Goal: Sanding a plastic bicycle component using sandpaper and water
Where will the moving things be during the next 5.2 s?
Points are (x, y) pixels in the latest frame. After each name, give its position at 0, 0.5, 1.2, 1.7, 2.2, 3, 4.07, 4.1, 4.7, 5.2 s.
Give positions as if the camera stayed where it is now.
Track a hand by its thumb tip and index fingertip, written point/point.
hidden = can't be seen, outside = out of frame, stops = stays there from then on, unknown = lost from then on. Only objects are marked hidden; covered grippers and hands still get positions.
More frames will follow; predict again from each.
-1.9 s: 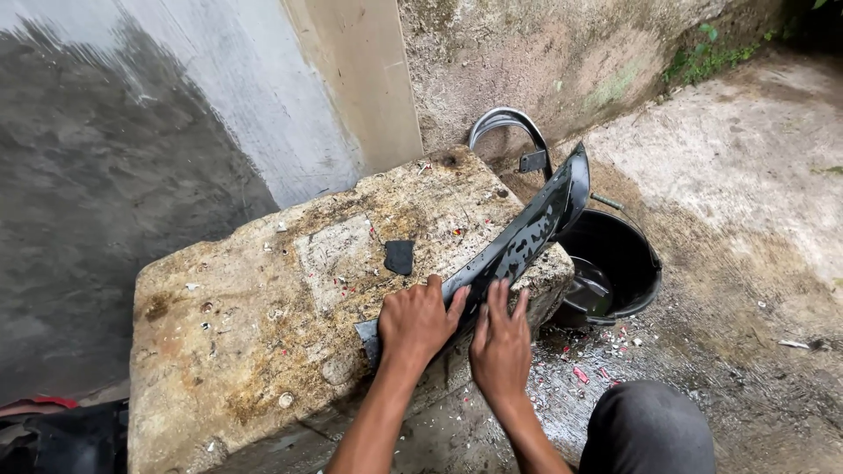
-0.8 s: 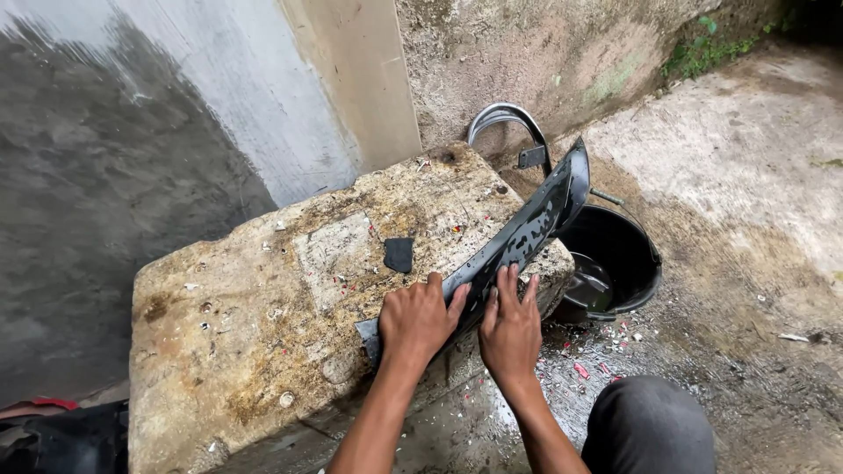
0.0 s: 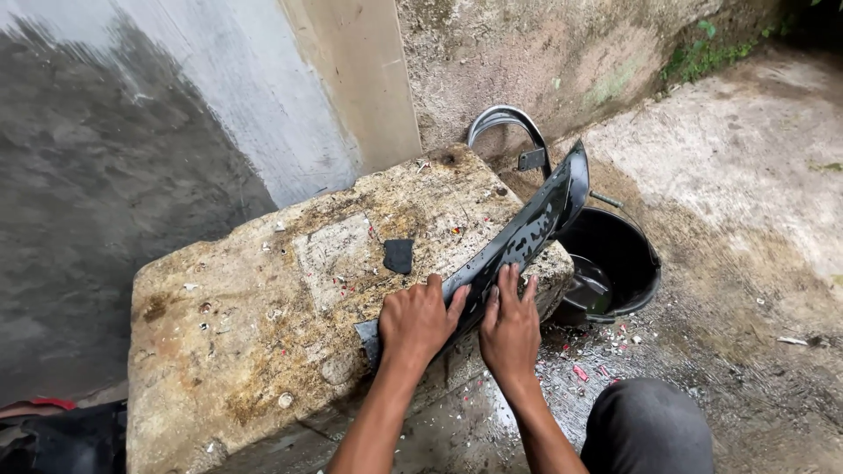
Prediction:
right hand: (495, 293)/(505, 268) (482, 313)/(498, 284) (490, 305)/(503, 278) (477, 326)/(491, 296) (480, 321)/(490, 291) (482, 313)/(494, 287) (476, 328)/(489, 297) (475, 329)/(487, 299) (492, 300)/(500, 270) (480, 320)/(488, 289)

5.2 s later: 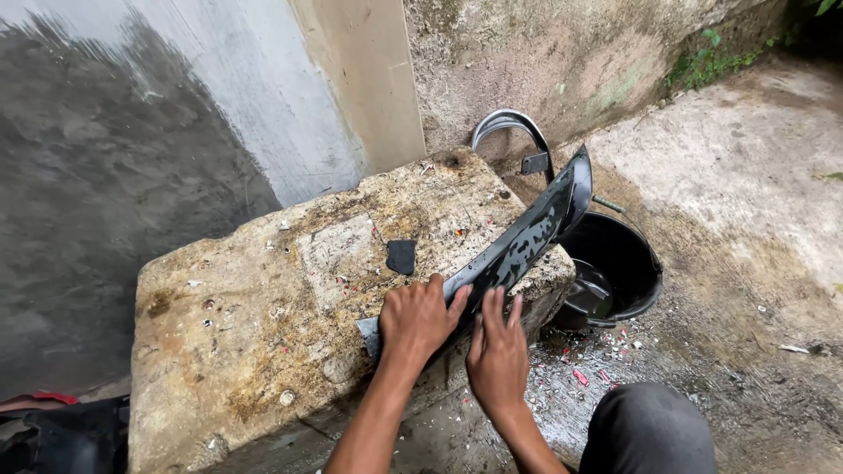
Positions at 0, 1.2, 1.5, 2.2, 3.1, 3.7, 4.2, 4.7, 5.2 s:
right hand: (480, 321)/(488, 291) (478, 334)/(488, 303) (480, 318)/(493, 289) (491, 304)/(504, 277) (479, 330)/(485, 296) (492, 302)/(504, 274) (489, 306)/(503, 277) (474, 331)/(487, 298) (487, 310)/(499, 279)

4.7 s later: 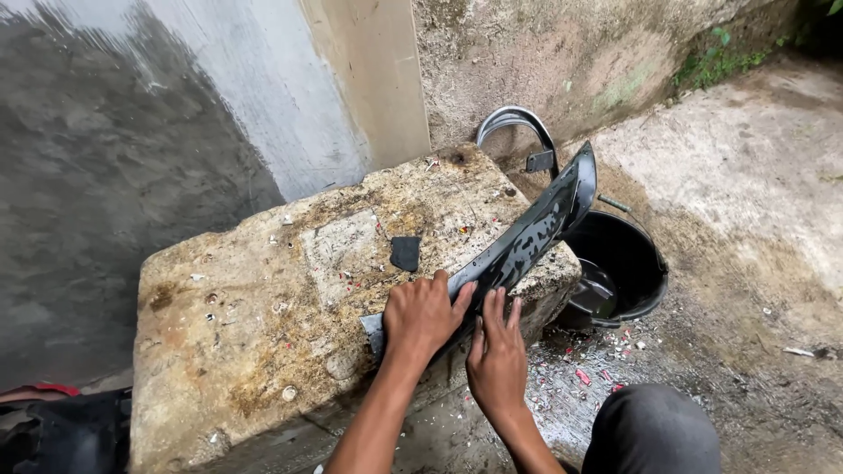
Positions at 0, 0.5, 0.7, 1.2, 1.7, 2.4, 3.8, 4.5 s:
right hand: (477, 327)/(490, 294) (490, 306)/(503, 276) (488, 305)/(504, 275) (480, 325)/(490, 292) (497, 297)/(506, 264) (484, 317)/(496, 286) (488, 318)/(493, 285) (492, 303)/(506, 274)

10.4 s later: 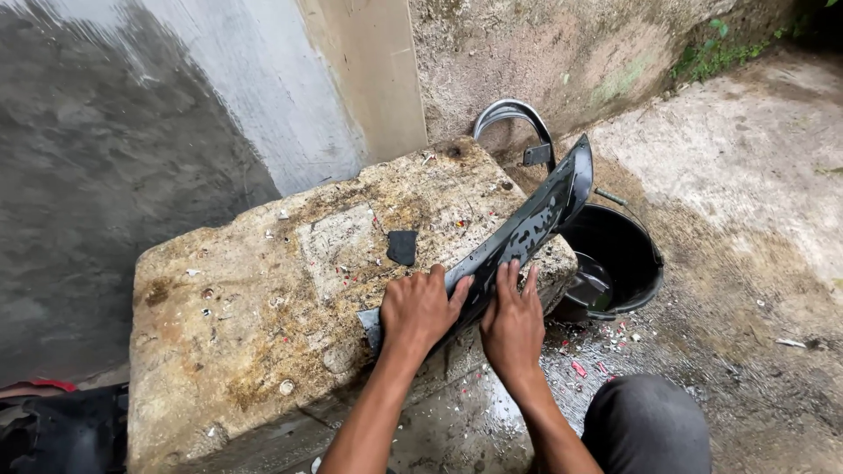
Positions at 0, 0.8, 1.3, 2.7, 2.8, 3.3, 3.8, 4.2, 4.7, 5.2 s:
right hand: (494, 294)/(507, 267) (495, 298)/(506, 268) (480, 320)/(491, 288) (500, 300)/(502, 265) (488, 320)/(488, 284) (484, 318)/(492, 286) (497, 295)/(507, 262) (494, 298)/(505, 265) (495, 305)/(503, 269) (484, 321)/(491, 286)

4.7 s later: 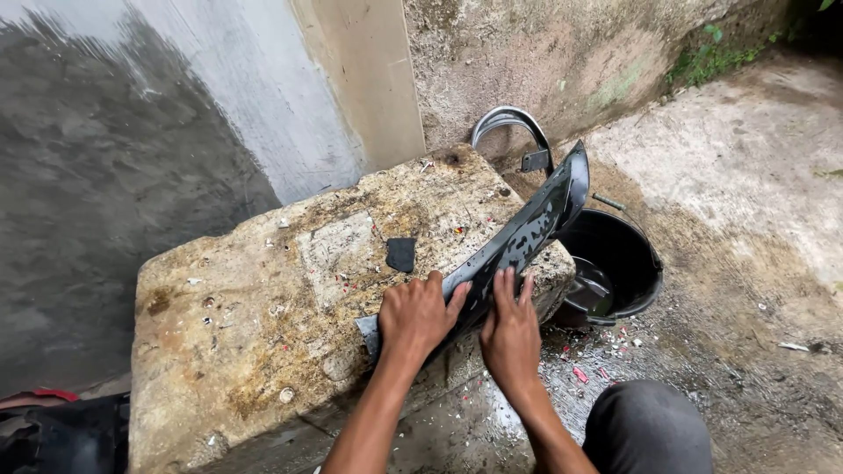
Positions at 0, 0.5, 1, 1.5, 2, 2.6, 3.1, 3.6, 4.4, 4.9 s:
right hand: (495, 309)/(502, 273) (485, 325)/(491, 290) (498, 304)/(497, 267) (501, 301)/(501, 267) (483, 328)/(490, 293) (496, 308)/(502, 271) (488, 328)/(485, 290) (494, 319)/(492, 279) (495, 315)/(499, 276) (507, 299)/(506, 263)

